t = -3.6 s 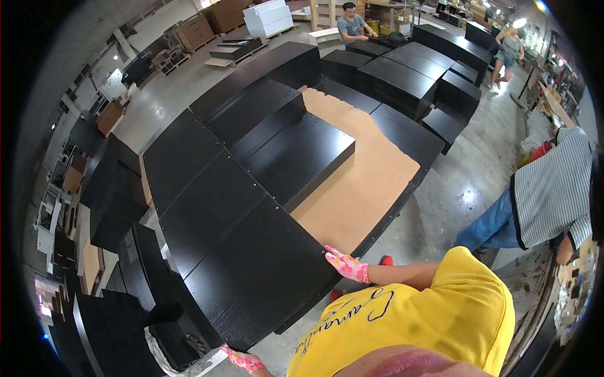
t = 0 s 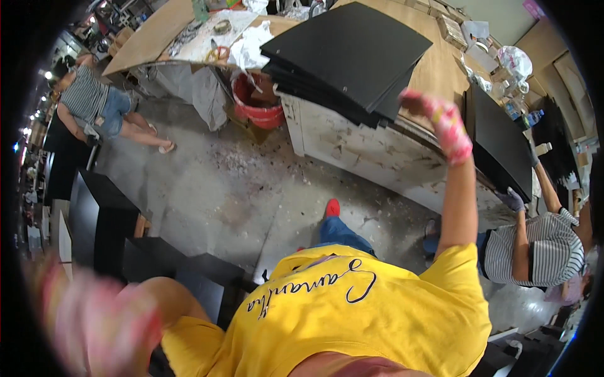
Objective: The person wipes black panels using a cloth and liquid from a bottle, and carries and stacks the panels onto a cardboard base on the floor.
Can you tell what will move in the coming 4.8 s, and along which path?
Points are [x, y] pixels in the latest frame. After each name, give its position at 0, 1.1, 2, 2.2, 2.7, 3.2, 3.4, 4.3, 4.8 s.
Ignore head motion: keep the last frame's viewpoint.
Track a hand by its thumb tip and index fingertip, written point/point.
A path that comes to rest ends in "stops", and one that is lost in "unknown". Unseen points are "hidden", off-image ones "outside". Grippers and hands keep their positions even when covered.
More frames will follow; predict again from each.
stack of black panels: [344, 55] [333, 79] [428, 296] [436, 331] [455, 369] outside outside outside outside
right hand: [420, 102]/[404, 97] [417, 72]/[423, 84] [415, 342]/[404, 335] [403, 369]/[393, 362] outside outside outside outside outside

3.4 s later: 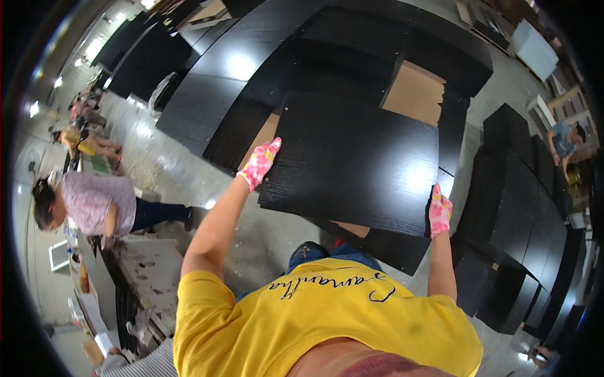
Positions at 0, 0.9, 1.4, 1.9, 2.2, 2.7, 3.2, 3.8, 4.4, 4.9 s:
stack of black panels: [354, 162] [359, 52] [356, 34] [354, 29] [355, 31] [352, 32] [353, 33] [362, 26] [349, 19] hidden
left hand: [280, 140]/[277, 145] [301, 53]/[295, 56] [316, 51]/[323, 63] [319, 43]/[322, 55] [318, 40]/[317, 57] [323, 42]/[325, 60] [323, 42]/[325, 59] [321, 42]/[319, 59] [319, 163]/[318, 173] [420, 266]/[414, 266]
right hand: [437, 186]/[432, 202] [431, 82]/[438, 97] [418, 70]/[426, 76] [406, 64]/[413, 67] [407, 69]/[411, 64] [410, 44]/[416, 54] [420, 39]/[417, 48] [412, 61]/[419, 72] [361, 242]/[362, 243] [420, 345]/[416, 344]

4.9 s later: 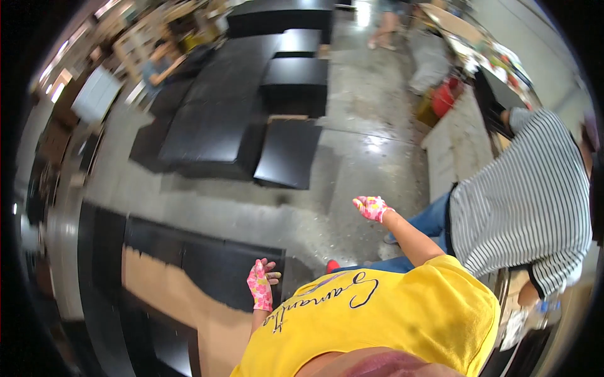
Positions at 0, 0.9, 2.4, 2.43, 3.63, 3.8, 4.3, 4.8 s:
stack of black panels: [500, 91] [500, 91] [494, 94] [494, 95] [517, 85] stops
left hand: [259, 263]/[266, 262] [367, 115]/[362, 122] [473, 65]/[474, 73] [473, 64]/[473, 73] [496, 55]/[499, 54] [492, 55]/[495, 55] [474, 48]/[478, 51] [470, 54]/[475, 51]
right hand: [354, 203]/[357, 203] [446, 145]/[444, 150] [523, 143]/[518, 155] [524, 143]/[516, 151] [553, 148]/[552, 148] [554, 157]/[556, 162] [551, 152]/[549, 157] [537, 149]/[541, 156]

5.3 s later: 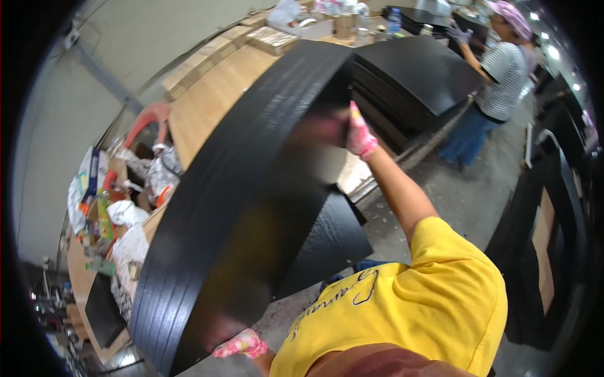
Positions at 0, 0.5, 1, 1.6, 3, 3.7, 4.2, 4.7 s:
stack of black panels: [245, 203] [393, 207] [491, 226] [524, 251] [544, 258] [548, 261] [550, 254] [552, 253]
left hand: [213, 338]/[193, 320] [230, 315]/[208, 287] [481, 184]/[465, 177] [544, 197]/[535, 208] [559, 225]/[551, 231] [557, 223]/[551, 230] [558, 218]/[552, 224] [558, 236]/[549, 244]
right hand: [349, 100]/[329, 117] [475, 158]/[452, 151] [523, 261]/[510, 262] [531, 308]/[519, 305] [535, 298]/[523, 301] [541, 296]/[532, 298] [549, 283]/[539, 283] [548, 290]/[541, 287]

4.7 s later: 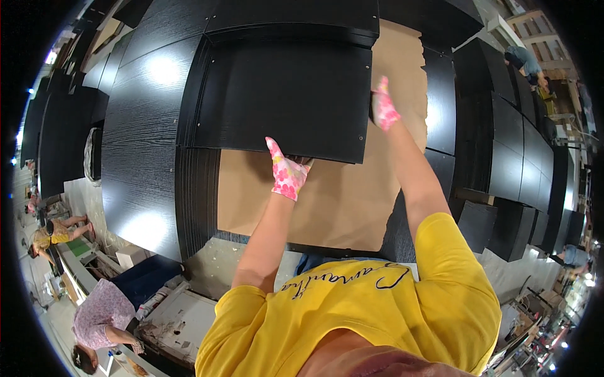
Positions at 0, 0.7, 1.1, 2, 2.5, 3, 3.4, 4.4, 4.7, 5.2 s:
stack of black panels: [283, 96] [287, 97] [281, 95] [291, 114] [282, 112] [282, 100] [279, 82] [299, 100] [313, 111] [313, 111]
left hand: [264, 141]/[286, 139] [278, 141]/[292, 143] [246, 160]/[261, 151] [251, 148]/[258, 133] [237, 147]/[253, 136] [308, 134]/[319, 136] [286, 163]/[300, 162] [259, 144]/[277, 138] [265, 149]/[285, 150] [374, 184]/[371, 187]
right hand: [386, 81]/[370, 91] [385, 81]/[383, 75] [383, 114]/[364, 117] [379, 121]/[364, 121] [381, 111]/[363, 116] [398, 214]/[379, 213] [416, 236]/[395, 232] [351, 150]/[333, 145] [379, 172]/[363, 175] [414, 302]/[409, 300]

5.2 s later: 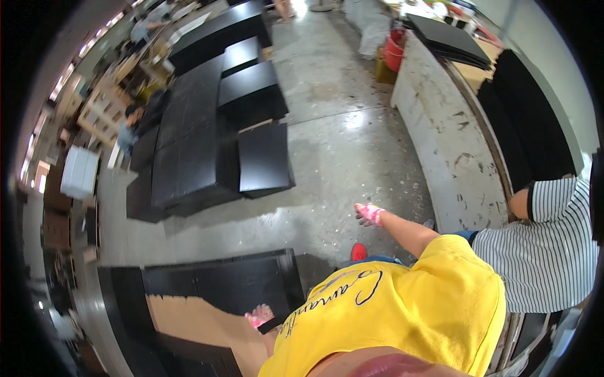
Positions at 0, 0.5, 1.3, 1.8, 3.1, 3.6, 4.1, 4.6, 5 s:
stack of black panels: [448, 41] [448, 41] [448, 41] [450, 45] [422, 24] [457, 20] [462, 29] [464, 24] [461, 18]
left hand: [243, 315]/[252, 308] [260, 179]/[272, 183] [408, 37]/[408, 57] [427, 37]/[434, 47] [384, 29]/[388, 35] [417, 16]/[420, 14] [395, 5]/[406, 11] [377, 1]/[402, 9] [390, 4]/[406, 10]
right hand: [354, 206]/[354, 215] [381, 163]/[380, 173] [489, 63]/[495, 65] [488, 67]/[486, 76] [466, 50]/[462, 54] [511, 89]/[509, 87] [515, 94]/[507, 95] [519, 79]/[516, 77] [518, 82]/[512, 75]

